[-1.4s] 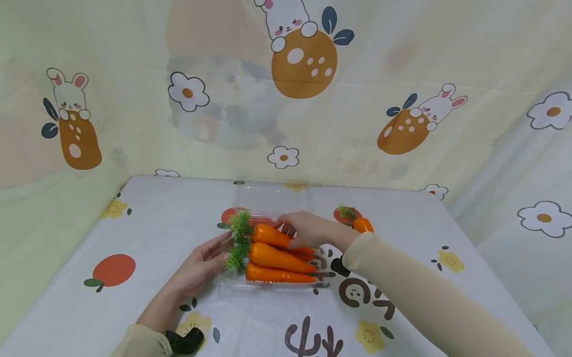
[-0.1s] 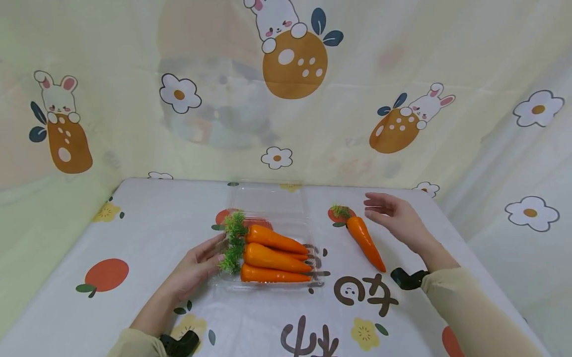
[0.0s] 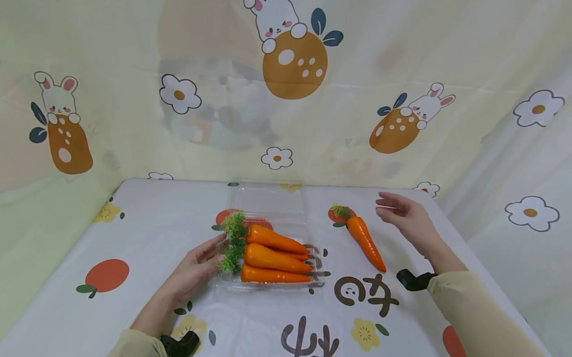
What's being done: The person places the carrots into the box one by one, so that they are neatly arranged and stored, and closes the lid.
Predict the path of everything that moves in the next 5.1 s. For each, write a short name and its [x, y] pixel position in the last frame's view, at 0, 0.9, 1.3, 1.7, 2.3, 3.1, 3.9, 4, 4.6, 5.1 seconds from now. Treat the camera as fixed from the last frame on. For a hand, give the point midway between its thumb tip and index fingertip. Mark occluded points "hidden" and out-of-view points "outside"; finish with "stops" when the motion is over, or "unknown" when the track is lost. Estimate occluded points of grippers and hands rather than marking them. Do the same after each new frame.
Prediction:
orange toy carrot with green leaves: [363, 238] [363, 237] [364, 238] [363, 226] [305, 213] [266, 257] [265, 269] stops
right hand: [381, 200] [368, 227] [369, 229] [368, 215] [314, 208] [280, 248] [276, 261] stops

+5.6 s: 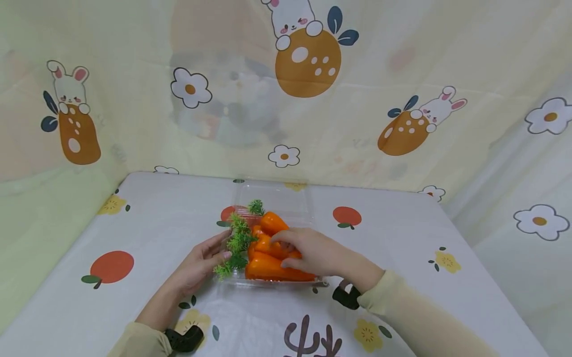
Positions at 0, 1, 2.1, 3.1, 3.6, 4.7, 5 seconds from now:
clear plastic box with hinged lid: [273, 246] [273, 246] [272, 248] [276, 248] [275, 253] [273, 257] [273, 258]
right hand: [286, 252] [329, 187] [325, 198] [334, 222] [337, 238] [335, 244] [334, 248]

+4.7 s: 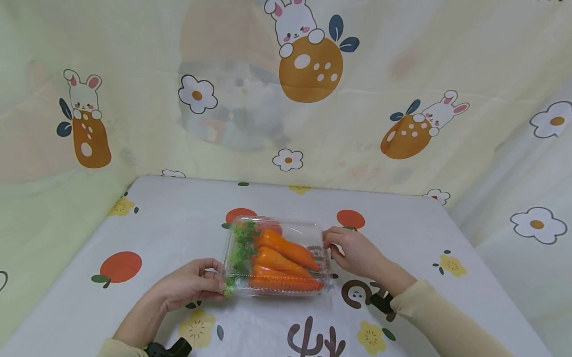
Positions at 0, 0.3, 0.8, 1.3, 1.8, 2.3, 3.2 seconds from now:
right hand: [337, 246] [337, 250] [337, 265] [333, 296] [335, 295] [336, 292] unknown

